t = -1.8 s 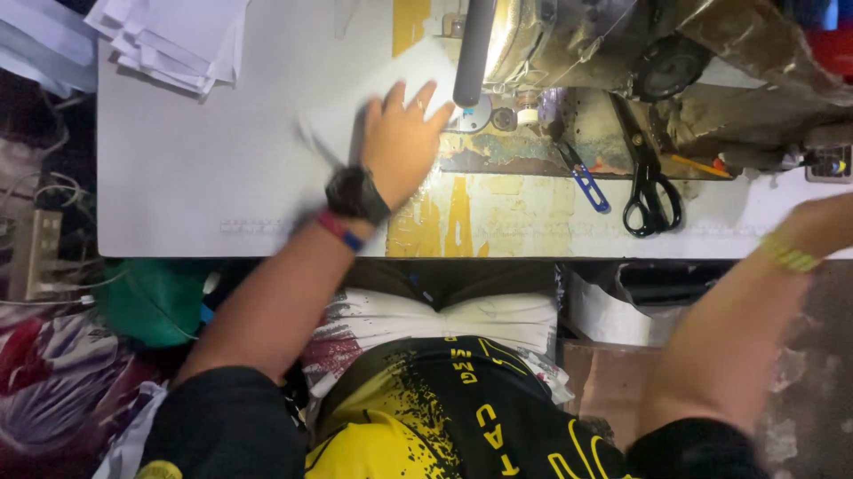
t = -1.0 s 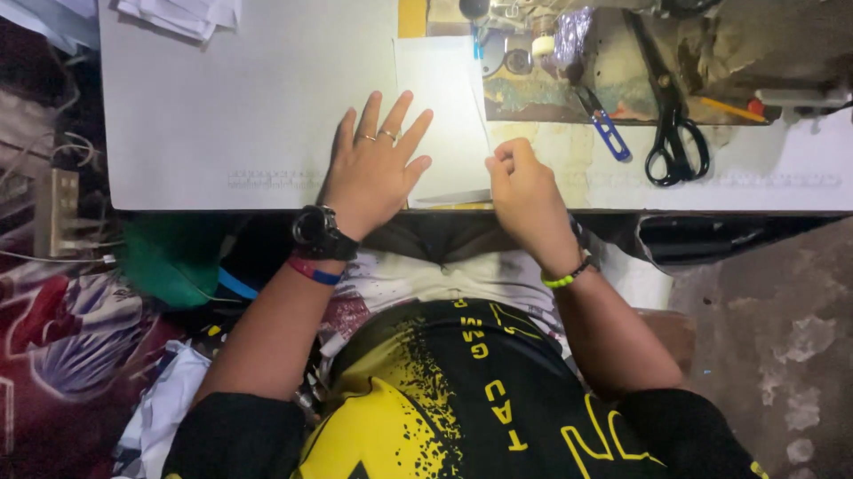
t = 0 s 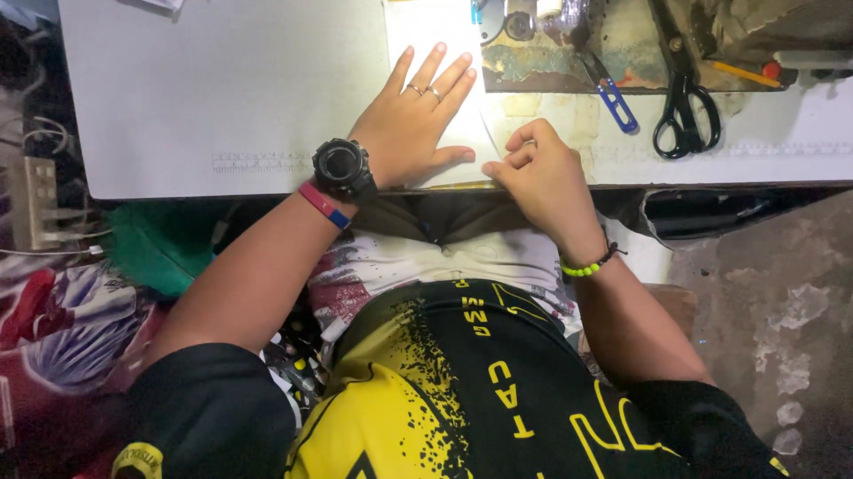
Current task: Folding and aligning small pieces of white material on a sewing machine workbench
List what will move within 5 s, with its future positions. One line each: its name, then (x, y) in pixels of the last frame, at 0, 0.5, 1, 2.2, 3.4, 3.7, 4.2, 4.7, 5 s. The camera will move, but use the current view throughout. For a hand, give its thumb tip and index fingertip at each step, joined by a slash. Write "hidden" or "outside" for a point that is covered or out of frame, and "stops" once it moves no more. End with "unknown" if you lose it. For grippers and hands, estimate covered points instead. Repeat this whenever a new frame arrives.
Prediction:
left hand: (474, 155)/(473, 72) (466, 158)/(471, 91) (468, 168)/(470, 96) (472, 174)/(482, 104) (474, 173)/(487, 117) (472, 178)/(484, 121) (473, 176)/(478, 135) (472, 175)/(469, 139) (472, 176)/(478, 132)
right hand: (487, 168)/(511, 154) (489, 170)/(499, 161) (484, 176)/(497, 171) (484, 209)/(484, 180) (474, 212)/(470, 183) (475, 211)/(470, 182) (492, 171)/(512, 166) (482, 170)/(488, 172) (475, 182)/(480, 183)

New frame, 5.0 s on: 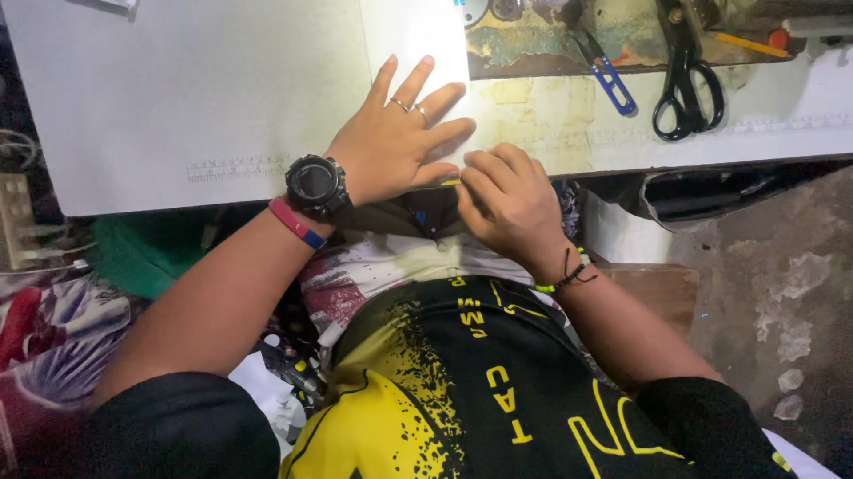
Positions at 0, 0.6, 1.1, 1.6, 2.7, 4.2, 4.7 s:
left hand: (461, 172)/(465, 124) (457, 174)/(453, 128) (459, 177)/(456, 129) (458, 179)/(451, 133) (476, 137)/(450, 101) (456, 144)/(447, 80) (466, 131)/(449, 81)
right hand: (464, 180)/(469, 180) (490, 173)/(480, 163) (482, 183)/(467, 171) (481, 194)/(463, 172) (479, 205)/(463, 185) (480, 206)/(459, 183) (474, 214)/(454, 183)

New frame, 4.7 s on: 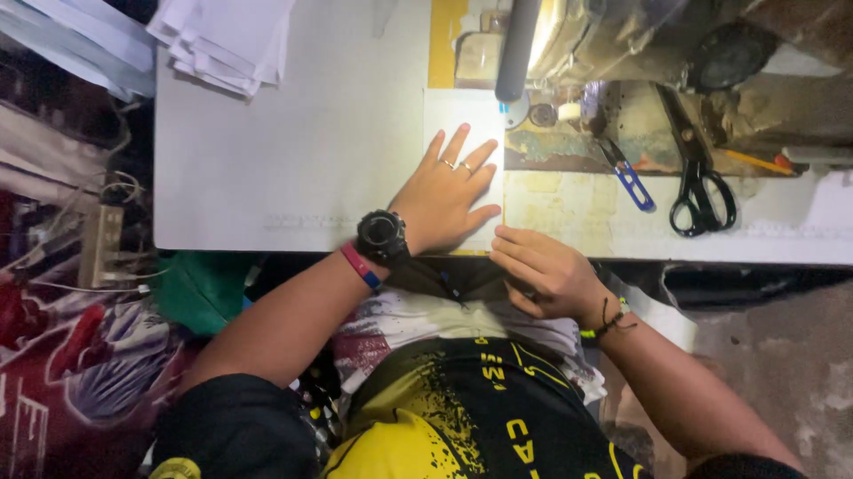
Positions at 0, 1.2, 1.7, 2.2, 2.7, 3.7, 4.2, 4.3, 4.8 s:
folded white fabric piece: (464, 166) (465, 128) (469, 102) (465, 107) (465, 103) (461, 52) (460, 63) (464, 62) (418, 103)
left hand: (504, 213)/(492, 171) (496, 179)/(495, 132) (497, 145)/(494, 102) (471, 164)/(489, 163) (473, 169)/(489, 169) (469, 113)/(463, 130) (464, 118)/(487, 122) (466, 117)/(485, 124) (476, 133)/(493, 126)
right hand: (506, 285)/(491, 256) (511, 231)/(497, 220) (514, 197)/(497, 183) (533, 171)/(511, 160) (522, 180)/(510, 169) (830, 140)/(844, 140) unknown

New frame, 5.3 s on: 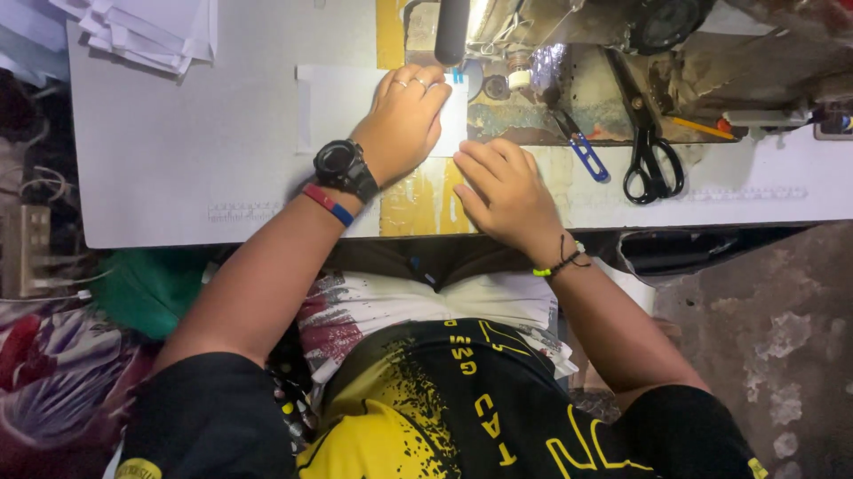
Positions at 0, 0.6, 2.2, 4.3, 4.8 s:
folded white fabric piece: (381, 112) (385, 114) (376, 39) (359, 51) (359, 51)
white fabric piece: hidden hidden hidden (191, 474) outside
left hand: (431, 111)/(446, 95) (433, 106)/(449, 93) (437, 39)/(451, 19) outside outside
right hand: (458, 184)/(456, 158) (451, 183)/(456, 160) (701, 150)/(725, 124) outside outside

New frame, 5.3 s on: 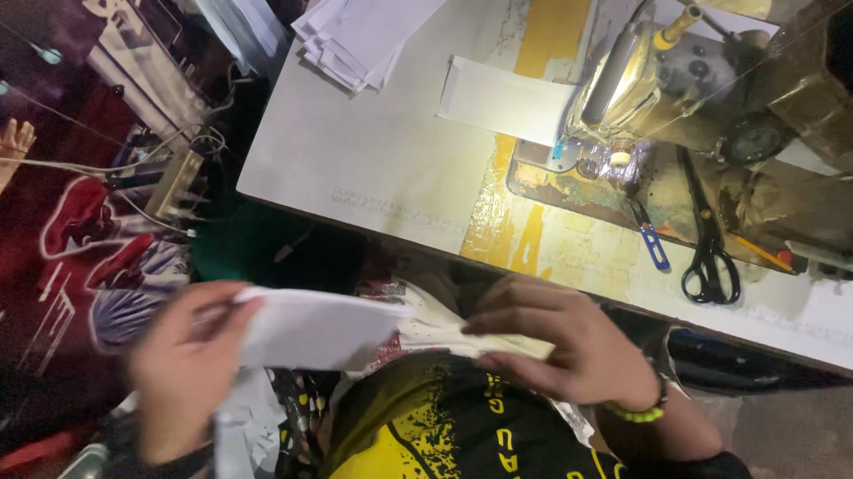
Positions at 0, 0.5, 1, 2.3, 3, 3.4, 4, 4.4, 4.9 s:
white fabric piece: (313, 335) (515, 295) (506, 316) (434, 254) (501, 220) (504, 216) (503, 221) stops
left hand: (257, 317)/(241, 294) (507, 284)/(497, 271) (500, 303)/(507, 292) (455, 188)/(448, 181) (536, 185)/(539, 179) (473, 209)/(477, 178) (470, 222)/(471, 177) (478, 200)/(450, 173) (488, 210)/(477, 188)
right hand: (479, 367)/(464, 338) (519, 297)/(533, 288) (508, 312)/(511, 303) (465, 291)/(463, 297) (529, 226)/(528, 214) (510, 242)/(511, 223) (505, 252)/(515, 219) (520, 240)/(542, 217) (520, 208)/(558, 199)

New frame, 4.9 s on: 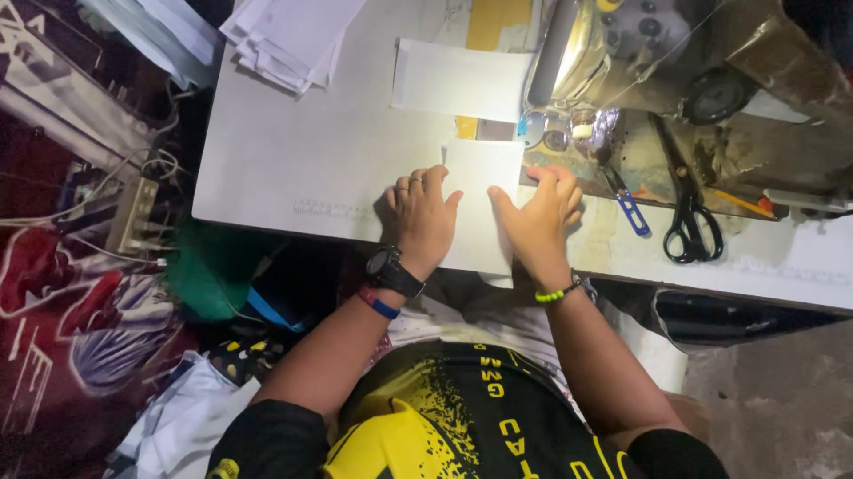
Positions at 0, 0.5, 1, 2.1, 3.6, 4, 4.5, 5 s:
white fabric piece: (480, 208) (483, 231) (479, 335) (471, 213) (470, 203) (475, 200) stops
left hand: (459, 197)/(444, 176) (463, 246)/(449, 179) (421, 256)/(480, 284) (434, 187)/(440, 171) (445, 191)/(445, 153) (453, 204)/(446, 154) (456, 207)/(454, 156) (458, 208)/(454, 156)
right hand: (489, 192)/(528, 176) (505, 227)/(523, 207) (509, 292)/(502, 273) (486, 218)/(492, 188) (492, 225)/(507, 178) (513, 205)/(519, 181) (495, 224)/(519, 199) (492, 223)/(517, 183)

